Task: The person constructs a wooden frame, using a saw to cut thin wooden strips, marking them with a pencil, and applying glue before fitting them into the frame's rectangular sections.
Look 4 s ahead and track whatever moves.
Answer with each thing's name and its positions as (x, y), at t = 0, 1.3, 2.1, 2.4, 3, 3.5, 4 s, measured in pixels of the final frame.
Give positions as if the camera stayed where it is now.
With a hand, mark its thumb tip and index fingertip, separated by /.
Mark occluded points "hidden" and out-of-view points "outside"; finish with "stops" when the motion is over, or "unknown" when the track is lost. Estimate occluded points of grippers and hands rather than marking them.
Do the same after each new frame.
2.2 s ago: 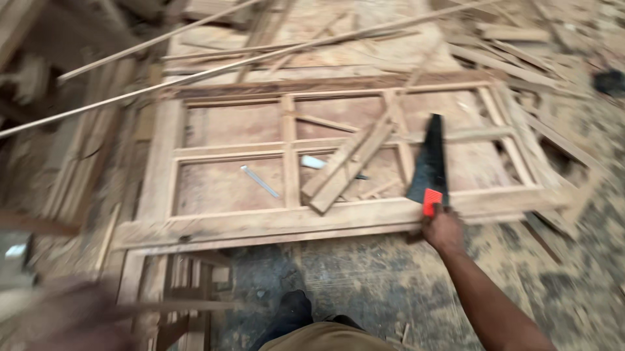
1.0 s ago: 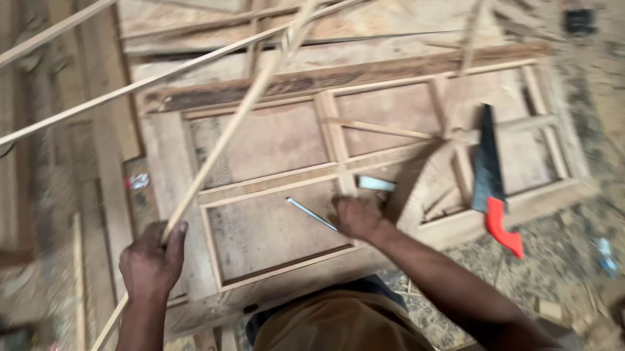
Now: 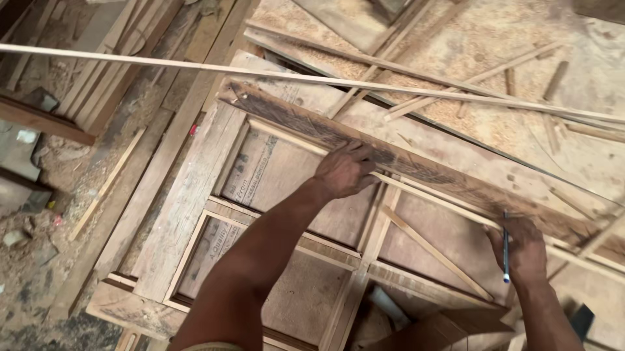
blue pencil: (506, 248) (437, 225) (425, 221) (433, 219) (431, 213) (430, 244) (579, 321)
long thin wooden strip with dark marks: (449, 206) (419, 189) (417, 191) (419, 192) (422, 191) (429, 183) (539, 273)
left hand: (377, 181)/(372, 168) (376, 178)/(378, 171) (377, 180)/(377, 173) (376, 180)/(376, 173) (376, 176)/(376, 169) (376, 172)/(368, 165) (407, 325)/(408, 317)
right hand: (486, 230)/(497, 222) (415, 206)/(417, 206) (407, 201)/(412, 207) (413, 201)/(416, 200) (412, 194)/(415, 196) (416, 275)/(424, 278) outside

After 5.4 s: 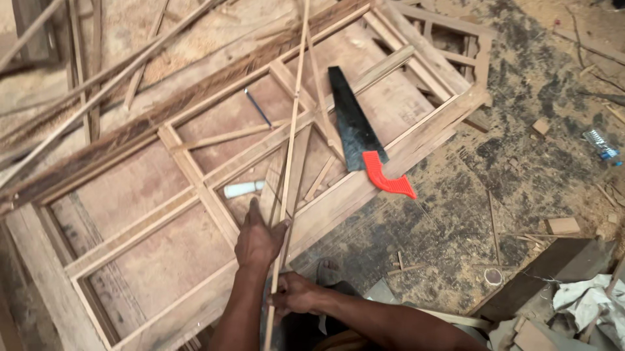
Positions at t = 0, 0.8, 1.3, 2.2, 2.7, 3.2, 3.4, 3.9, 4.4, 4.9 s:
hand saw with red-orange handle: (361, 137) (361, 137) (361, 137) (361, 137) (359, 131) (309, 203) (302, 201) (304, 204) (293, 194) (280, 185)
long thin wooden strip with dark marks: (290, 156) (286, 167) (272, 168) (272, 159) (274, 154) (270, 170) (270, 172) (265, 179) (267, 186) (265, 185)
wooden miter box: (285, 193) (283, 184) (272, 182) (270, 174) stops
left hand: (284, 219)/(251, 196) (282, 211)/(264, 211) (277, 206)/(256, 207) (276, 200)/(255, 201) (277, 202)/(253, 198) (276, 196)/(252, 194) (276, 195)/(252, 192) stops
right hand: (268, 298)/(269, 302) (268, 286)/(262, 290) (266, 281)/(264, 281) (292, 266)/(295, 262) (382, 181)/(386, 159) (354, 256)/(351, 241) (342, 245)/(340, 226) (345, 246)/(339, 227) (324, 229)/(318, 213) (314, 222)/(311, 204)

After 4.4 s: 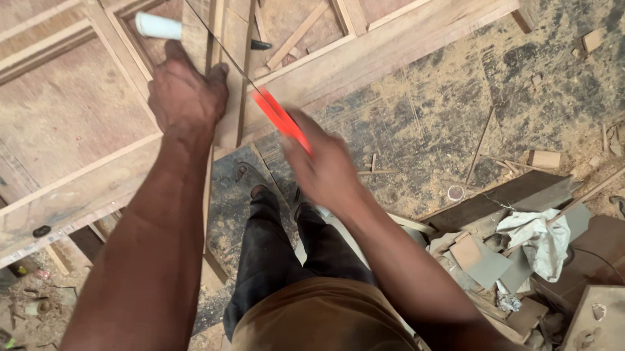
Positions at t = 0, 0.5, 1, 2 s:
hand saw with red-orange handle: (242, 73) (229, 55) (215, 33) (229, 66)
long thin wooden strip with dark marks: (216, 54) (214, 51) (219, 34) outside
left hand: (225, 69)/(184, 56) (225, 67)/(184, 56) (226, 64)/(182, 49) (225, 75)/(183, 71)
right hand: (286, 140)/(285, 115) (277, 126)/(281, 100) (273, 121)/(273, 96) (278, 143)/(280, 130)

